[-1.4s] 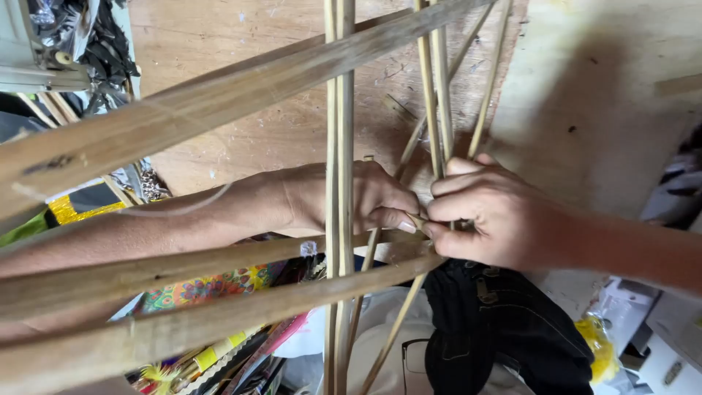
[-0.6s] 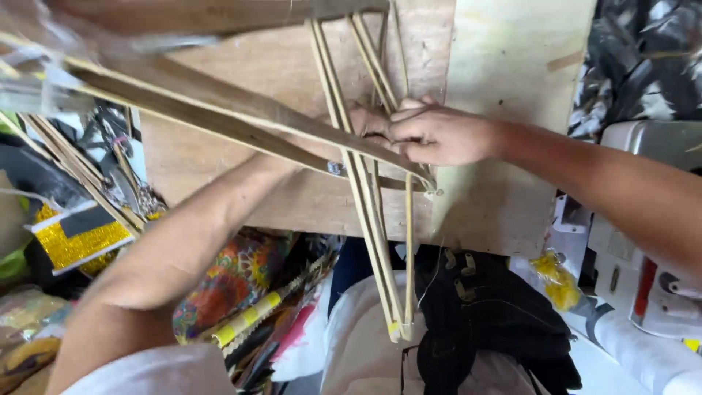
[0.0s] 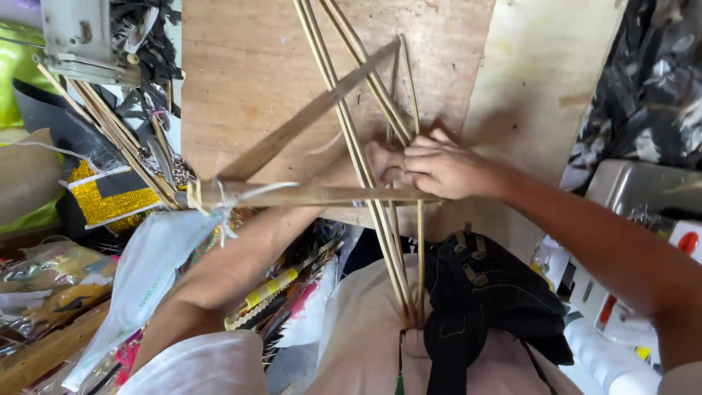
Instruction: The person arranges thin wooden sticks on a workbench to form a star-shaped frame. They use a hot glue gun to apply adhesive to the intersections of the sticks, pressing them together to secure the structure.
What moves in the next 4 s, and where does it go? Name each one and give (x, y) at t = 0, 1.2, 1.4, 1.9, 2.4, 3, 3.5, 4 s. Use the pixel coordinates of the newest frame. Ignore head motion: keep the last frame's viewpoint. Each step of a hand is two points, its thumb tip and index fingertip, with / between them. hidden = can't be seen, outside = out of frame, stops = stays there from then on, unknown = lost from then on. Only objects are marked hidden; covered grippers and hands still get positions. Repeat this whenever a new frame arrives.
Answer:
star-shaped wooden stick frame: (351, 137) (363, 158) (373, 162) (367, 154) (367, 164) (357, 168) stops
short wooden spacer stick: hidden (418, 187) (419, 194) (419, 192) (419, 198) (413, 204) (417, 204) (418, 211)
left hand: (400, 181)/(387, 187) (419, 179)/(406, 189) (419, 198)/(409, 192) (409, 190)/(415, 189) (409, 195)/(428, 194) (407, 211)/(395, 217) (409, 179)/(413, 182) (397, 203)/(406, 187)
right hand: (408, 182)/(414, 178) (422, 193)/(422, 196) (422, 195)/(429, 201) (433, 201)/(446, 206) (434, 208)/(451, 210) (429, 210)/(438, 213) stops

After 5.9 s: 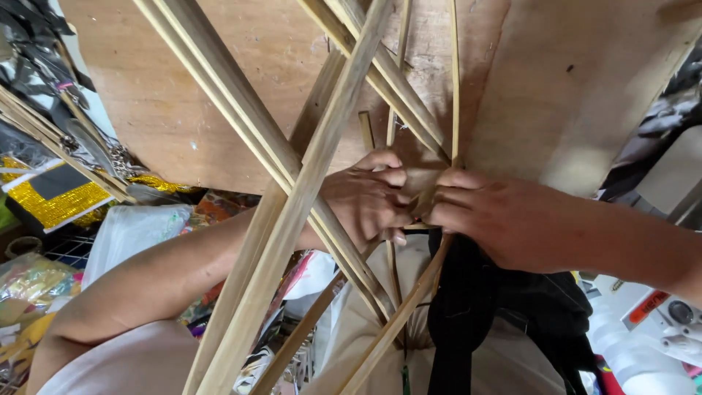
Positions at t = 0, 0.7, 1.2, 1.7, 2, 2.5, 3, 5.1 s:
star-shaped wooden stick frame: (324, 170) (341, 188) (368, 187) (365, 191) (366, 196) (364, 199) (354, 204) (378, 198)
short wooden spacer stick: (418, 226) (427, 242) (432, 245) (437, 247) (442, 246) (443, 247) (441, 249) hidden
left hand: (390, 171)/(400, 176) (402, 197)/(418, 178) (424, 169)/(392, 185) (427, 247)/(413, 241) (434, 265)/(449, 230) (434, 245)/(424, 234) (407, 237)/(414, 235) (405, 202)/(425, 188)
right hand: (483, 236)/(422, 223) (477, 244)/(433, 262) (453, 271)/(456, 253) (451, 278)/(453, 255) (461, 269)/(469, 259) (465, 260)/(477, 258) (458, 260)/(478, 253) (480, 266)/(464, 272)

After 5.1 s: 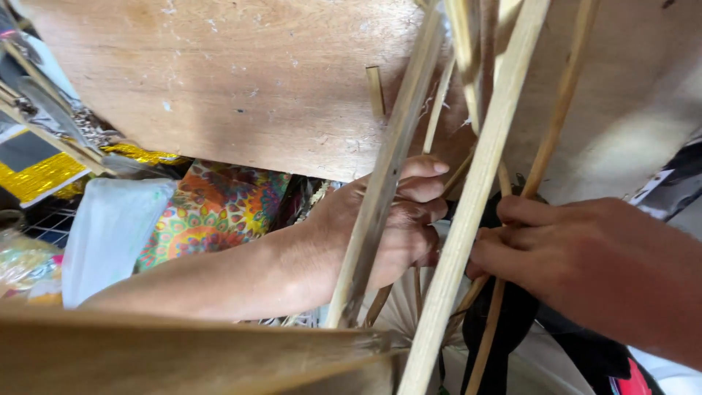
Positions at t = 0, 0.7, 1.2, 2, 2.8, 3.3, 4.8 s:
star-shaped wooden stick frame: (389, 181) (368, 192) (396, 185) (357, 179) (361, 175) (356, 121) outside
short wooden spacer stick: hidden (455, 251) (446, 252) (439, 241) (443, 242) (454, 226) hidden
left hand: (423, 190)/(448, 172) (444, 213)/(451, 171) (415, 168)/(440, 168) (411, 197)/(440, 167) (406, 179)/(445, 149) (434, 144)/(465, 134) outside
right hand: (510, 267)/(490, 273) (480, 267)/(496, 268) (459, 259)/(488, 264) (469, 256)/(457, 241) (474, 250)/(455, 247) (510, 220)/(459, 227) (566, 125)/(536, 89)

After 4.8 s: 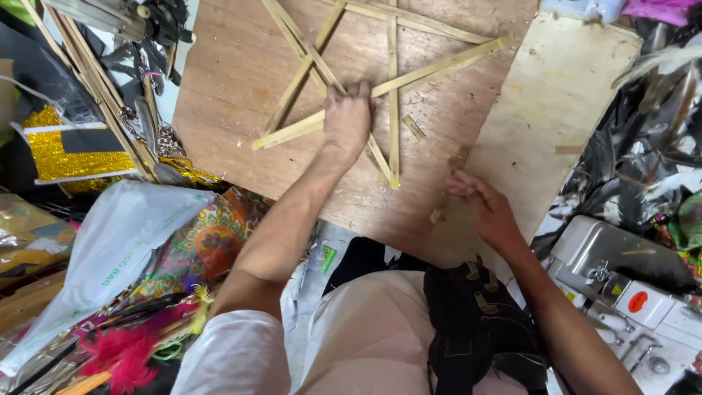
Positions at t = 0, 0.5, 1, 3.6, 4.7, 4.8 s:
star-shaped wooden stick frame: (356, 60) (355, 69) (356, 77) (351, 87) (366, 111) (368, 113)
left hand: (372, 103)/(365, 91) (335, 132)/(333, 118) (319, 170)/(322, 160) unknown

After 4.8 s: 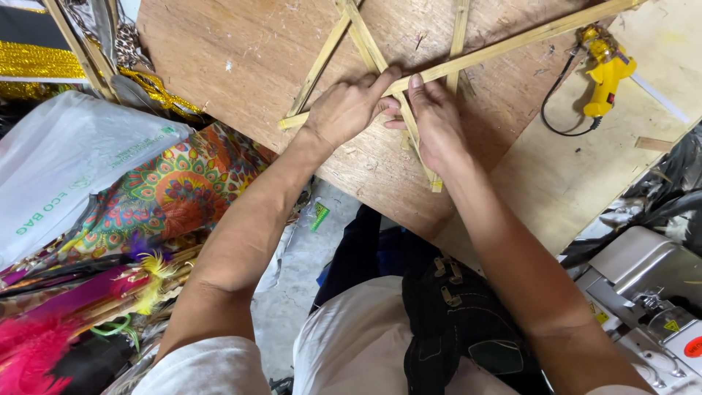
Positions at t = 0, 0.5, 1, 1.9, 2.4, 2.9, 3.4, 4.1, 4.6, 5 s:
star-shaped wooden stick frame: (406, 46) (409, 46) (409, 46) (407, 52) (409, 50) (418, 53) (411, 55) (415, 50) (424, 46) (421, 41)
left hand: (402, 108)/(398, 67) (403, 107)/(395, 70) (399, 106)/(397, 71) (360, 92)/(397, 66) (389, 103)/(397, 55) (394, 94)/(401, 55) (378, 112)/(373, 92) (395, 87)/(389, 80) (392, 94)/(391, 75) (400, 90)/(391, 76)
right hand: (413, 78)/(400, 73) (416, 75)/(407, 68) (420, 75)/(412, 66) (420, 72)/(408, 71) (421, 69)/(407, 59) (586, 93)/(593, 87) (425, 105)/(414, 90) (397, 87)/(396, 82) (395, 78)/(398, 75) (404, 76)/(397, 69)

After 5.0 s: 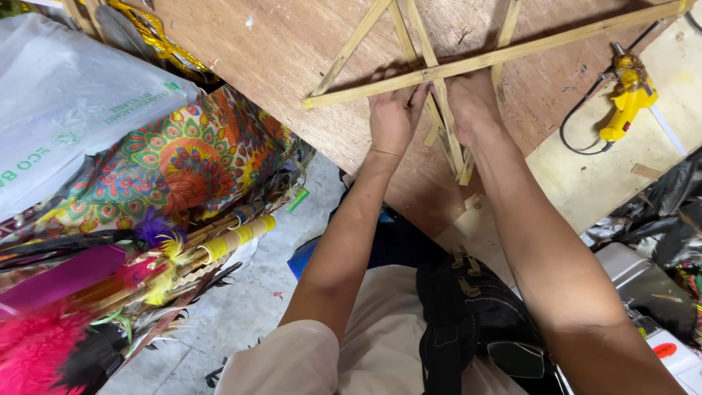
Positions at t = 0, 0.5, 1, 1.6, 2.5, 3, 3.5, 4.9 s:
star-shaped wooden stick frame: (455, 38) (456, 37) (450, 11) (433, 15) (454, 8) (441, 18) (443, 18) (430, 9)
left hand: (426, 85)/(419, 69) (424, 101)/(421, 75) (409, 26)/outside (432, 63)/(452, 26) (527, 29)/(481, 34) (511, 40)/(464, 49) (514, 41)/(460, 57) (506, 32)/(485, 55)
right hand: (441, 72)/(434, 64) (444, 88)/(434, 77) (567, 96)/(567, 89) (552, 91)/(563, 81) (508, 50)/(486, 53) (517, 47)/(489, 34) (469, 67)/(494, 36) (490, 78)/(481, 47)

